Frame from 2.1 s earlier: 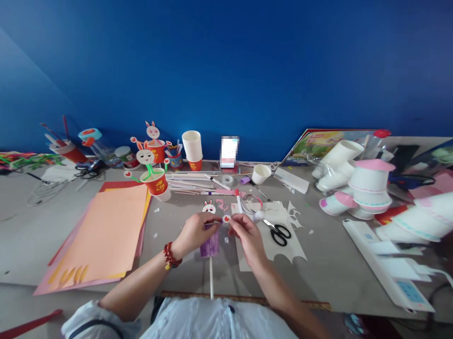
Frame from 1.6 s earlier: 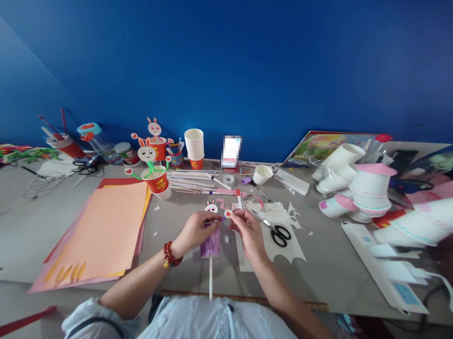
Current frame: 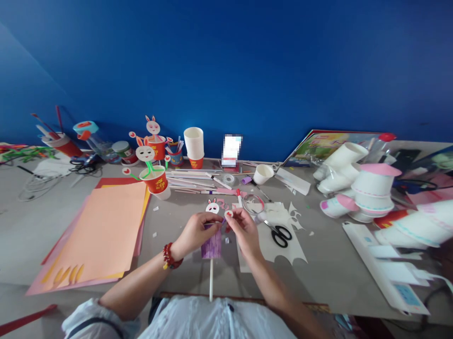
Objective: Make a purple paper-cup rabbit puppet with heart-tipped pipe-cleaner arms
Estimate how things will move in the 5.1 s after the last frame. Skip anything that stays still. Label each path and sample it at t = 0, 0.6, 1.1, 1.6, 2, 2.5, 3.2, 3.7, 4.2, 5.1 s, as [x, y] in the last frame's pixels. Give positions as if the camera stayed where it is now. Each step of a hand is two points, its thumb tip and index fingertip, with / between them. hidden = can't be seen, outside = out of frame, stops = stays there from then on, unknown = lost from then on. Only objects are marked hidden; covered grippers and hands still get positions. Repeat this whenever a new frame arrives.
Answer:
purple paper-cup rabbit puppet: [212, 240] [212, 240] [212, 241] [212, 240] [213, 239] [214, 237] [227, 224] [220, 224] [216, 224] [228, 225]
left hand: [218, 225]/[224, 222] [219, 225]/[226, 224] [220, 225]/[227, 224] [219, 226]/[226, 223] [219, 226]/[226, 223] [219, 224]/[226, 221] [205, 206]/[207, 197] [201, 203]/[202, 204] [197, 202]/[199, 203] [213, 219]/[220, 205]
right hand: [228, 215]/[230, 216] [228, 215]/[229, 218] [228, 215]/[229, 220] [229, 214]/[228, 219] [228, 215]/[229, 219] [226, 217]/[229, 213] [248, 217]/[257, 204] [241, 227]/[250, 213] [239, 228]/[246, 213] [246, 220]/[254, 206]

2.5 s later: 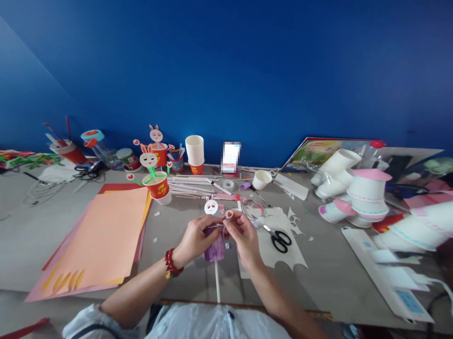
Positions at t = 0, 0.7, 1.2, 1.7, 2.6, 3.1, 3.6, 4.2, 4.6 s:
purple paper-cup rabbit puppet: [214, 241] [226, 228] [220, 228] [216, 227] [227, 229] [217, 226] [214, 227] [214, 228] [203, 215]
left hand: [219, 228]/[225, 225] [205, 209]/[208, 201] [202, 207]/[203, 208] [198, 206]/[199, 207] [214, 222]/[220, 209] [216, 233]/[217, 209] [213, 236]/[215, 211] [217, 246]/[216, 213] [204, 223]/[203, 202]
right hand: [226, 220]/[228, 217] [247, 220]/[255, 208] [240, 230]/[248, 216] [239, 231]/[245, 216] [244, 223]/[252, 210] [239, 222]/[241, 212] [230, 224]/[232, 226] [230, 223]/[231, 226] [242, 225]/[245, 216]

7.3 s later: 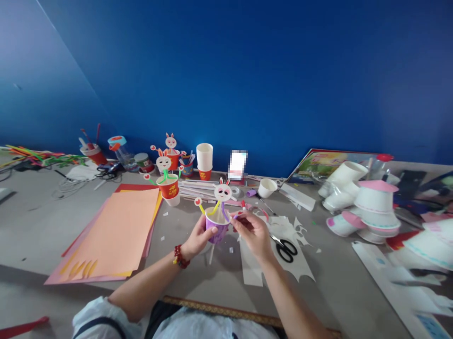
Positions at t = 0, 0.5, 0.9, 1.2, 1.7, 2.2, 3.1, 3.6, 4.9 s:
purple paper-cup rabbit puppet: [217, 221] [219, 222] [218, 222] [218, 223] [218, 225] [217, 223] [217, 222] [217, 222] [229, 236]
left hand: [215, 227]/[217, 209] [217, 238]/[218, 213] [219, 239]/[218, 211] [219, 242]/[219, 215] [212, 236]/[216, 215] [214, 236]/[218, 214] [215, 235]/[217, 214] [213, 233]/[215, 214] [215, 233]/[223, 228]
right hand: [233, 220]/[232, 221] [232, 228]/[232, 225] [232, 224]/[230, 227] [226, 227]/[227, 222] [233, 239]/[224, 225] [232, 231]/[230, 225] [231, 230]/[230, 226] [230, 229]/[232, 225] [244, 233]/[245, 230]

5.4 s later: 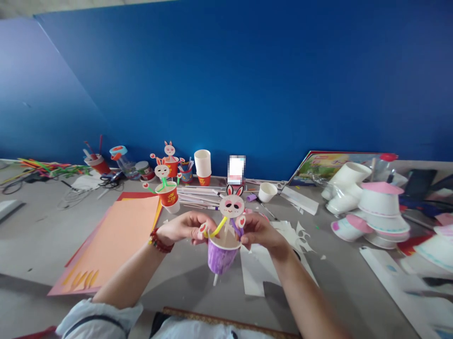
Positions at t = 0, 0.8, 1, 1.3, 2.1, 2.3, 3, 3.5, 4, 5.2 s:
purple paper-cup rabbit puppet: [224, 247] [231, 237] [230, 236] [232, 232] [234, 232] [234, 232] [235, 223] [234, 226] [236, 226] [236, 222]
left hand: [203, 237]/[214, 234] [211, 224]/[216, 225] [211, 225]/[215, 225] [213, 220]/[216, 222] [216, 222]/[217, 222] [217, 222]/[215, 222] [217, 210]/[213, 210] [214, 210]/[213, 212] [216, 217]/[218, 215] [212, 206]/[216, 207]
right hand: [241, 241]/[239, 237] [249, 231]/[250, 229] [248, 231]/[246, 228] [248, 226]/[251, 227] [251, 224]/[252, 223] [252, 226]/[252, 224] [252, 221]/[251, 219] [252, 218]/[248, 216] [254, 215]/[249, 214] [254, 213]/[250, 214]

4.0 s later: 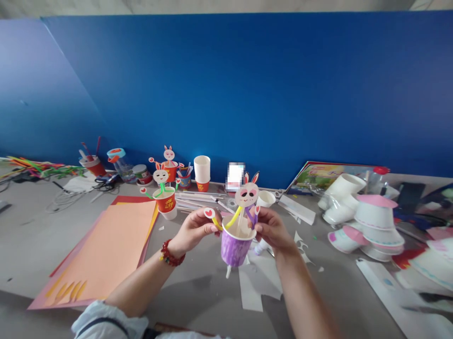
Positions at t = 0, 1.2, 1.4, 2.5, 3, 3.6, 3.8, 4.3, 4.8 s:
purple paper-cup rabbit puppet: [237, 237] [236, 233] [235, 233] [233, 230] [228, 222] stops
left hand: [217, 228]/[219, 226] [213, 216]/[216, 217] [214, 216]/[215, 217] [211, 213]/[215, 217] [225, 229]/[229, 210] stops
right hand: [256, 227]/[249, 225] [256, 225]/[251, 224] [253, 225]/[248, 225] [250, 224]/[246, 222] [249, 223]/[241, 215] [247, 228]/[248, 226] [246, 227]/[248, 225] [248, 225]/[248, 225] [246, 220]/[247, 223]

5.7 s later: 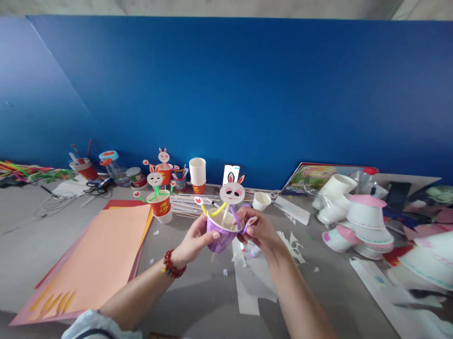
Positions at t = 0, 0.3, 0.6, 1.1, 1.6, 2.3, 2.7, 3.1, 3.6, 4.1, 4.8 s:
left hand: [218, 233]/[221, 214] [217, 233]/[220, 214] [217, 233]/[219, 212] [216, 233]/[220, 214] [217, 234]/[221, 215] [216, 240]/[225, 217] [215, 242]/[225, 220] [216, 243]/[227, 220] [214, 238]/[224, 219] [215, 235]/[222, 212] [213, 224]/[216, 206]
right hand: [247, 230]/[238, 223] [242, 227]/[241, 225] [241, 222]/[244, 225] [242, 237]/[236, 221] [241, 237]/[239, 225] [238, 245]/[237, 235] [239, 247]/[240, 237] [239, 245]/[243, 238] [238, 240]/[249, 239] [239, 231]/[232, 221] [237, 216]/[239, 217]

